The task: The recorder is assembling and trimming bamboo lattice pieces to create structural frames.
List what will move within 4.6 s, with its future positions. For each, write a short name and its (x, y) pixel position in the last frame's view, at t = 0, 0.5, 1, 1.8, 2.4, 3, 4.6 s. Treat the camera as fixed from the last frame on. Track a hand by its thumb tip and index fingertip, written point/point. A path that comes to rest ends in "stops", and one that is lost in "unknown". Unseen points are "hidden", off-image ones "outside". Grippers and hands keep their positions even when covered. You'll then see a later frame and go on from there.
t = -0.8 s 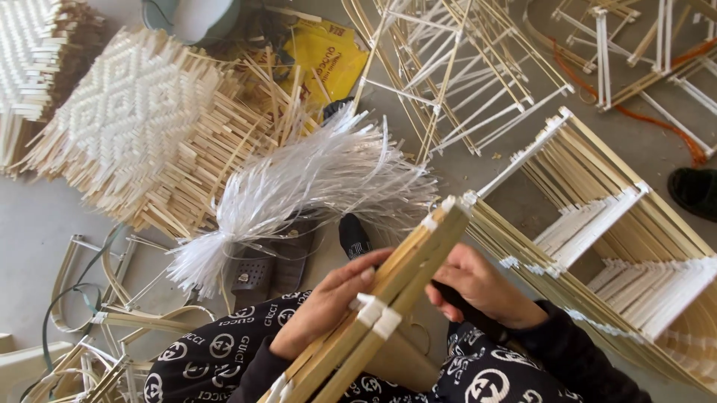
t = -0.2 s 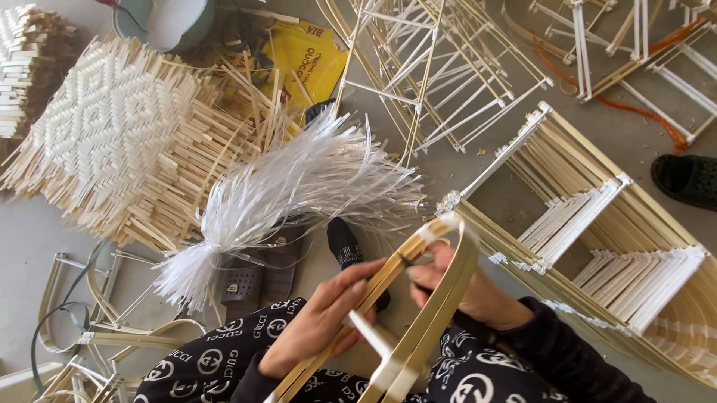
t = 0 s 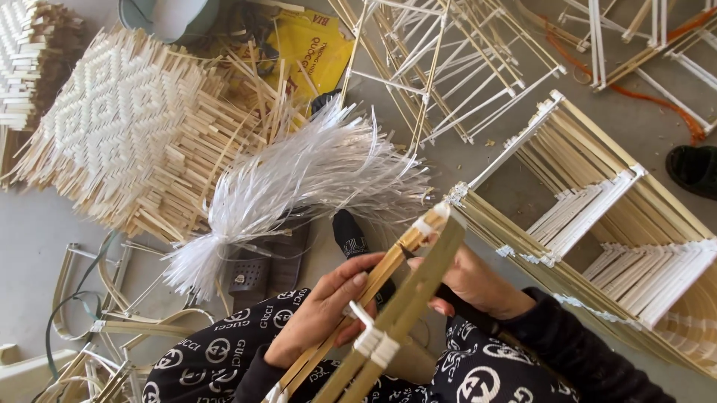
arched bamboo frame with white rungs: (358, 330) (372, 330) (357, 349) (356, 353) (342, 328) (242, 310) (500, 149)
dark-bladed knife: (457, 302) (447, 314) (446, 316) (445, 316) (439, 279) hidden hidden
left hand: (367, 274)/(392, 258) (369, 277)/(394, 258) (344, 308)/(369, 290) (344, 310)/(369, 291) (350, 288)/(373, 276) (321, 267)/(342, 246) (631, 208)/(692, 4)
right hand: (417, 266)/(408, 259) (409, 280)/(392, 263) (416, 282)/(410, 290) (416, 288)/(411, 305) (423, 299)/(431, 242) (367, 238)/(346, 208) (480, 240)/(475, 214)

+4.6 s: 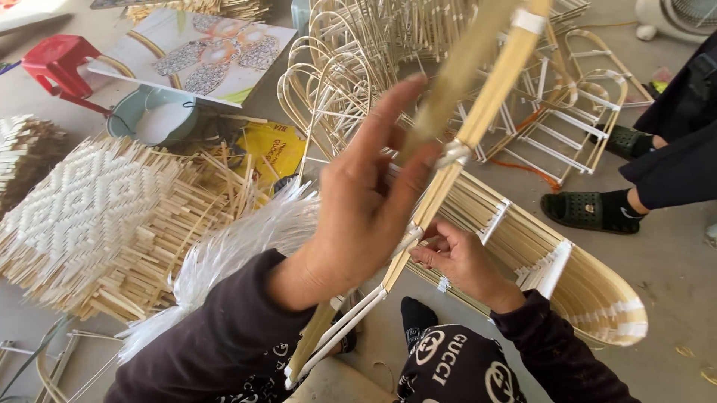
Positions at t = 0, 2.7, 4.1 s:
arched bamboo frame with white rungs: (420, 190) (473, 219) (473, 219)
right hand: (414, 249)/(409, 233) (540, 313)/(538, 306) (584, 311)/(572, 304)

